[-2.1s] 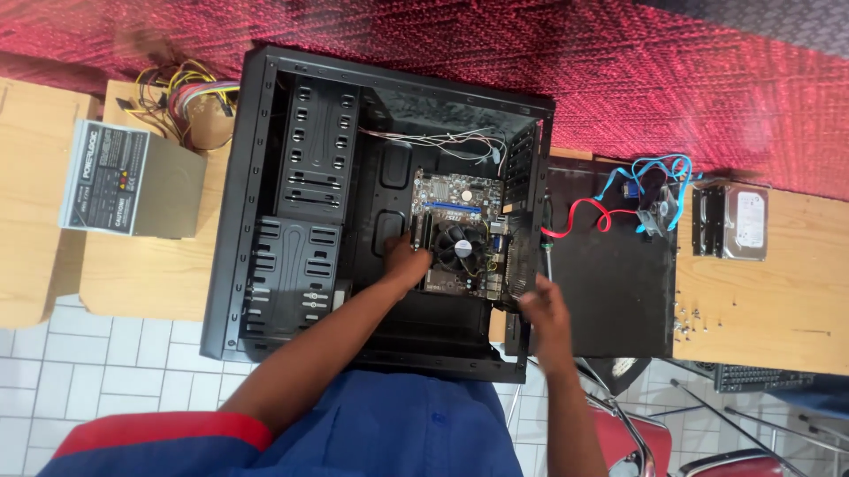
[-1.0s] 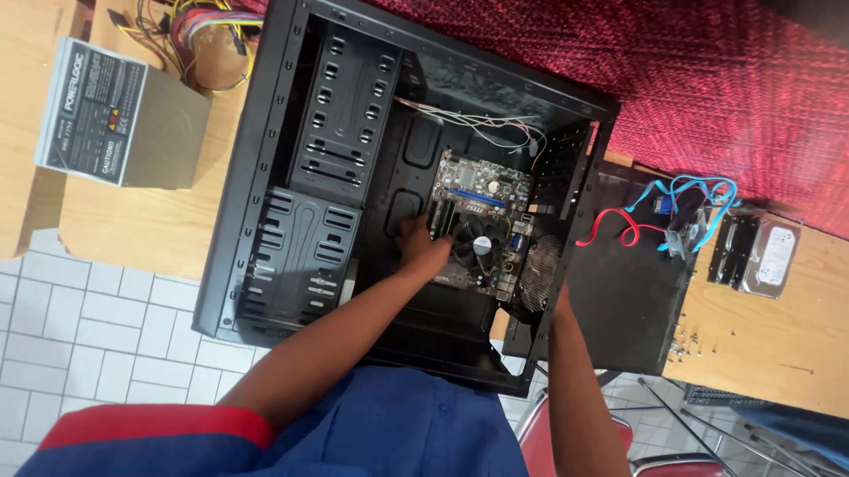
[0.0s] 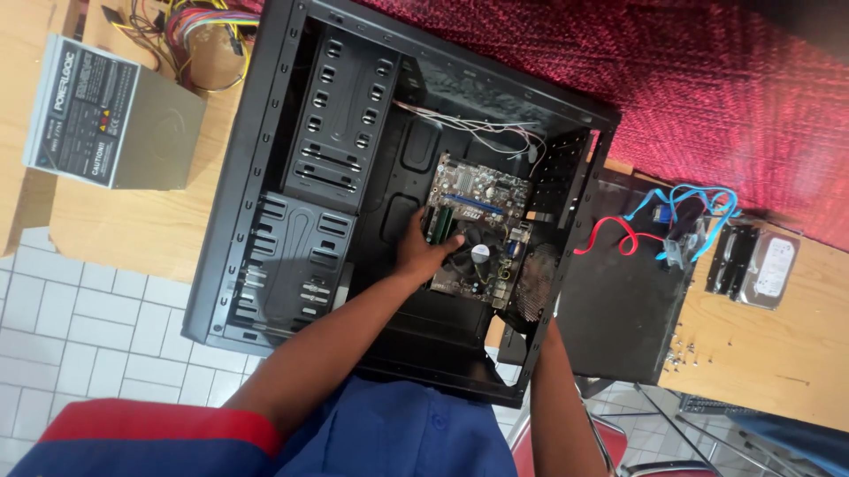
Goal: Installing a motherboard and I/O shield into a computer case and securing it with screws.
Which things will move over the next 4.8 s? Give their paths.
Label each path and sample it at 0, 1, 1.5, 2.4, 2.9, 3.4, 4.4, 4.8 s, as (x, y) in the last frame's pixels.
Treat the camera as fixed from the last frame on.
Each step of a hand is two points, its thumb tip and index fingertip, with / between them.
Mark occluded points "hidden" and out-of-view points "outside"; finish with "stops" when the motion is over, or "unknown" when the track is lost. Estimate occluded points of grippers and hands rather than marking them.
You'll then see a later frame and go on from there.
left hand: (461, 234)/(419, 211) (445, 240)/(419, 215) (442, 241)/(426, 218) (434, 241)/(429, 221) (443, 244)/(427, 217) (446, 244)/(427, 220) (425, 257)/(419, 235) (429, 260)/(417, 234)
right hand: (523, 318)/(511, 312) (531, 308)/(562, 275) (537, 309)/(565, 276) (556, 276)/(549, 265) (540, 264)/(540, 261) (505, 304)/(521, 299) (495, 323)/(494, 325) (497, 325)/(499, 316)

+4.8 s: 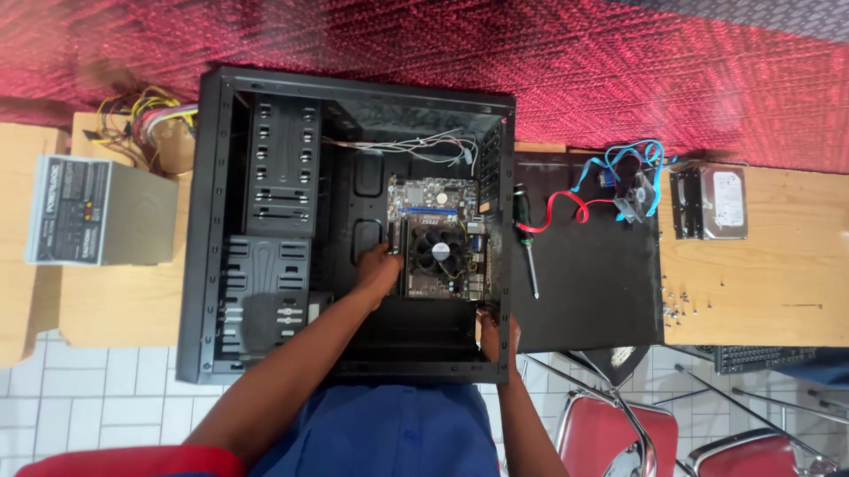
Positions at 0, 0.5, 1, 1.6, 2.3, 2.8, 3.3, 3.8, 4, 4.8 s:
left hand: (398, 263)/(386, 246) (399, 270)/(387, 245) (407, 263)/(387, 244) (400, 257)/(388, 241) (411, 258)/(400, 235) (382, 253)/(375, 237) (392, 264)/(384, 239) (388, 263)/(387, 237) (393, 264)/(391, 234) (387, 277)/(384, 247)
right hand: (482, 312)/(483, 305) (479, 321)/(488, 299) (485, 306)/(497, 280) (489, 259)/(490, 256) (501, 241)/(495, 237) (517, 238)/(509, 226) (494, 255)/(510, 221) (494, 293)/(502, 236) (486, 289)/(504, 238) (487, 317)/(483, 305)

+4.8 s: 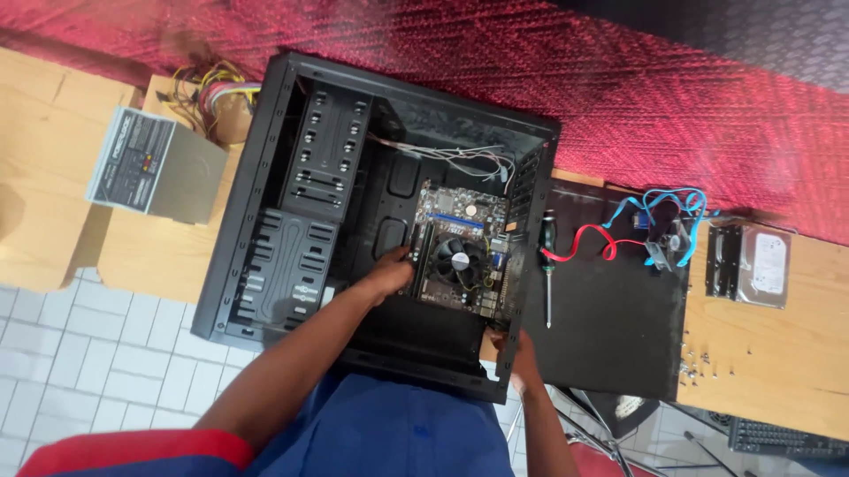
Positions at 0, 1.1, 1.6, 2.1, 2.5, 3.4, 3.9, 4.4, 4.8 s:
motherboard with CPU fan: (459, 248) (453, 249) (473, 251) (477, 252) (464, 250) stops
green and black screwdriver: (548, 265) (548, 265) (548, 265) (548, 265) (548, 265) (579, 302) (493, 395) (367, 303) (298, 335)
red SATA cable: (601, 236) (601, 236) (601, 236) (601, 236) (601, 236) (618, 238) (572, 314) stops
left hand: (406, 276)/(408, 246) (413, 260)/(408, 244) (468, 274)/(422, 241) (450, 275)/(430, 238) (426, 256)/(411, 235) (379, 302)/(388, 278) (489, 390)/(491, 362) (333, 356)/(346, 300) (321, 387)/(339, 346)
right hand: (497, 336)/(494, 323) (506, 288)/(509, 260) (511, 299)/(514, 261) (519, 301)/(513, 265) (513, 293)/(517, 266) (583, 286)/(567, 295) (494, 420)/(498, 411) (741, 353)/(748, 337) (703, 337)/(703, 333)

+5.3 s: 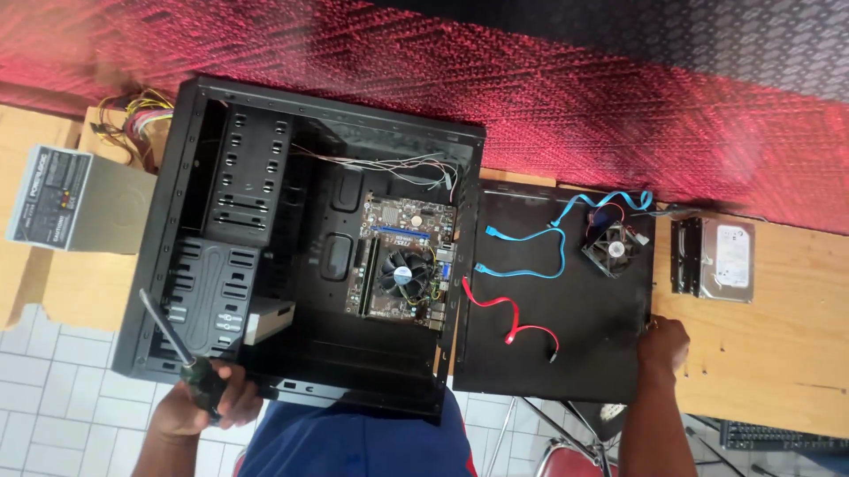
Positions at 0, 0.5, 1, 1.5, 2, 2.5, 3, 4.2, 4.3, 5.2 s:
green and black screwdriver: (190, 364) (279, 339) (245, 308) (247, 307) (303, 292) (391, 383) (390, 394) (392, 371) (395, 370) (383, 316)
small screw: hidden hidden (268, 399) (278, 391) (247, 368) (214, 344) (212, 364) (373, 268) (369, 267) (287, 270)
left hand: (206, 420)/(229, 371) (305, 387)/(293, 376) (280, 392)/(271, 356) (265, 394)/(267, 355) (305, 417)/(320, 359) (197, 346)/(206, 295) (197, 368)/(196, 302) (221, 324)/(231, 288) (274, 346)/(280, 314) (263, 318)/(286, 311)
right hand: (653, 330)/(648, 325) (572, 295)/(605, 274) (296, 408)/(334, 368) (282, 362)/(322, 302) (252, 314)/(254, 318) (398, 415)/(394, 365) (394, 420)/(392, 374) (388, 412)/(388, 359) (380, 425)/(384, 356) (431, 367)/(467, 334)

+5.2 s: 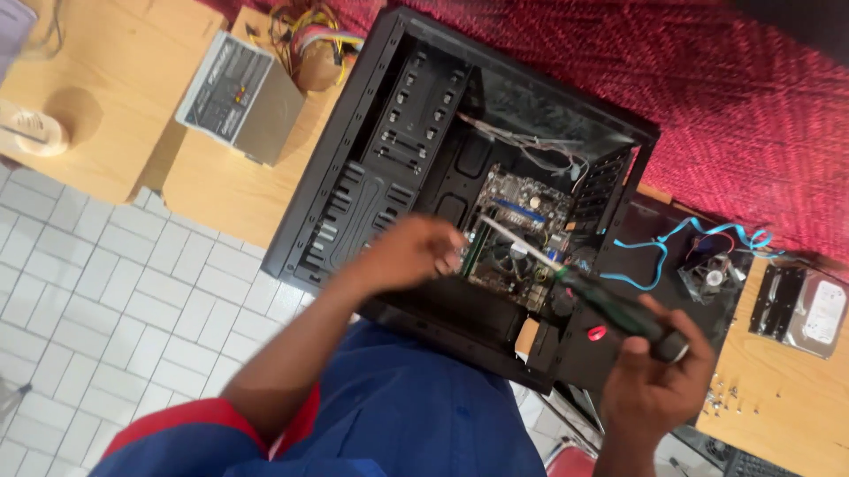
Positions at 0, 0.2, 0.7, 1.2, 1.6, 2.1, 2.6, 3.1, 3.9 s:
green and black screwdriver: (577, 284) (577, 294) (547, 308) (507, 297) (495, 300) (488, 298) (484, 295) (469, 276) (472, 281)
small screw: (483, 217) (491, 247) (470, 271) hidden hidden hidden hidden hidden hidden
left hand: (439, 257)/(465, 256) (452, 239)/(470, 235) (461, 234)/(463, 220) (463, 249)/(463, 253) (468, 246)/(468, 254) (469, 243)/(468, 247) (469, 242)/(469, 245) (484, 243)/(473, 245) (480, 229)/(465, 243)
right hand: (640, 340)/(677, 319) (636, 335)/(669, 313) (591, 342)/(616, 320) (532, 325)/(553, 300) (513, 326)/(529, 303) (502, 324)/(514, 303) (498, 323)/(507, 301) (460, 294)/(468, 259) (472, 301)/(477, 274)

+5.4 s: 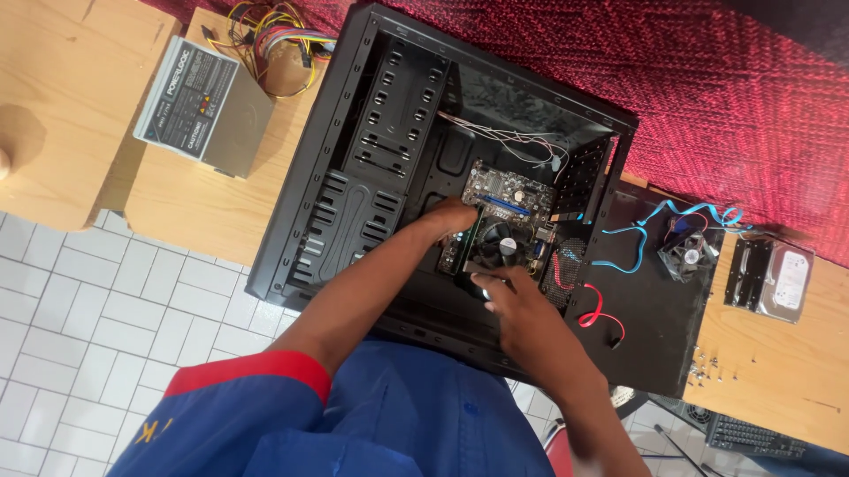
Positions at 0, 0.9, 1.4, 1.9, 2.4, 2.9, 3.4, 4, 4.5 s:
green and black screwdriver: (471, 278) (468, 282) (472, 278) (474, 280) (473, 279) (472, 277) (474, 290) (472, 288) (475, 299)
right hand: (492, 303)/(475, 285) (471, 302)/(474, 274) (489, 302)/(469, 278) (481, 302)/(473, 273) (487, 298)/(477, 271) (514, 323)/(463, 285) (466, 304)/(481, 273) (486, 311)/(472, 271) (479, 319)/(481, 284)

